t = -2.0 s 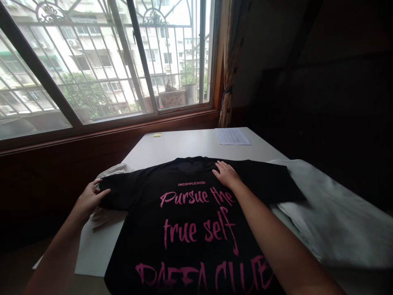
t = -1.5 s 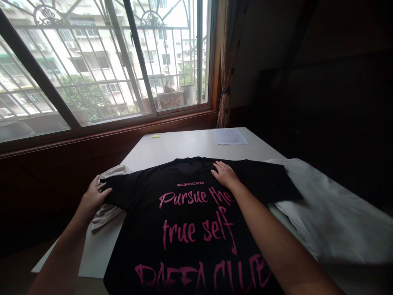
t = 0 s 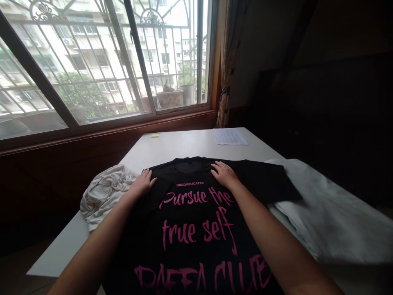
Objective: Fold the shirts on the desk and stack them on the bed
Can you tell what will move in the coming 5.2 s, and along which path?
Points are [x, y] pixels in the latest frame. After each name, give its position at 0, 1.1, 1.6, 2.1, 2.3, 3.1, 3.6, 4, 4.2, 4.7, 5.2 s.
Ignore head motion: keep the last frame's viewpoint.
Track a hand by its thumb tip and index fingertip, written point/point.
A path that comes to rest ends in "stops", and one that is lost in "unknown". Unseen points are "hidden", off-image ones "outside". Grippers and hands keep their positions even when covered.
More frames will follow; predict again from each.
left hand: [155, 178]/[152, 171] [166, 173]/[162, 167] unknown
right hand: [212, 170]/[212, 165] [215, 171]/[216, 165] [243, 164]/[243, 158] [267, 165]/[288, 164] [271, 167]/[286, 166] [231, 159]/[233, 157] [214, 175]/[214, 173] [221, 175]/[225, 167] [221, 172]/[225, 166] [217, 171]/[223, 164] [223, 189]/[227, 178]

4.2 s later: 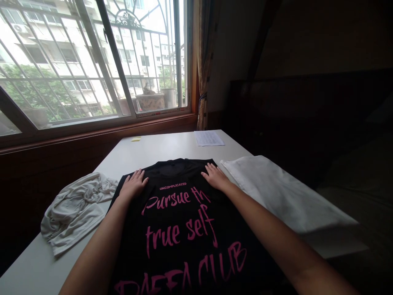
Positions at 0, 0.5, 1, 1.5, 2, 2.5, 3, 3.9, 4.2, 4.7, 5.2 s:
black T-shirt with pink lettering: [179, 226] [178, 225] [179, 226] [179, 225] [178, 225] [176, 214] [175, 200] [176, 204] [176, 206] [178, 210] [179, 213]
right hand: [202, 172]/[205, 166] [198, 170]/[203, 164] [203, 187]/[207, 176] [215, 167]/[214, 161] [213, 163]/[214, 156] [211, 152]/[211, 149] [208, 140]/[208, 138] [200, 165]/[201, 160] [198, 180]/[201, 170] [234, 225]/[226, 210] [261, 237]/[253, 221]

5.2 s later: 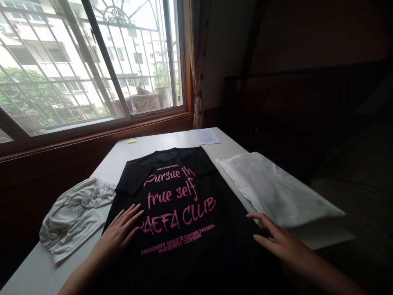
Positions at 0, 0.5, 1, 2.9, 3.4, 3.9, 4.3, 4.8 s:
black T-shirt with pink lettering: [176, 214] [177, 214] [169, 213] [173, 216] [166, 221] [163, 222] [165, 217] [167, 215]
left hand: [137, 228]/[144, 211] [139, 226]/[145, 213] [173, 235]/[183, 217] unknown
right hand: [255, 234]/[248, 218] [231, 205]/[228, 202] [205, 211]/[198, 197] [213, 172]/[210, 163] [223, 188]/[218, 178] [212, 165]/[213, 157] [211, 166]/[216, 155] [211, 164]/[215, 160]

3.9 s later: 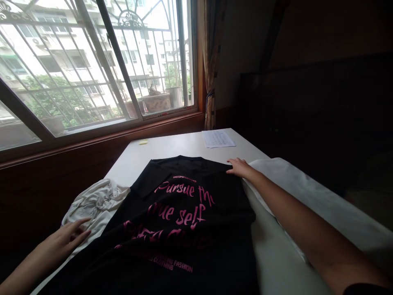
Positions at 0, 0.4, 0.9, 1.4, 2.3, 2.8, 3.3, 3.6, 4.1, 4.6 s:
black T-shirt with pink lettering: [174, 229] [176, 225] [178, 223] [181, 220] [199, 221] [191, 223] [190, 229] [188, 229] [188, 229] [177, 222]
right hand: [227, 171]/[227, 162] [226, 171]/[231, 159] [226, 169]/[230, 166] [237, 157]/[242, 155] [289, 170]/[295, 172] [292, 189]/[285, 178] [285, 196]/[274, 189] [278, 192]/[267, 182] [273, 187]/[265, 181] [286, 191]/[268, 180]

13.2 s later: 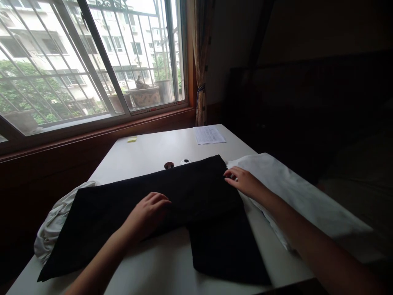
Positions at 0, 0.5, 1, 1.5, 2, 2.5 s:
black T-shirt with pink lettering: [163, 205] [164, 211] [167, 212] [165, 205] stops
left hand: [165, 210]/[172, 206] [191, 223]/[198, 216] [181, 196]/[185, 192] [169, 173]/[171, 171] [167, 173]/[169, 170] [195, 229]/[201, 229]
right hand: [226, 179]/[224, 178] [238, 214]/[229, 205] [230, 179]/[221, 177] [204, 155]/[199, 152] [233, 243]/[228, 236] [268, 250]/[253, 247]

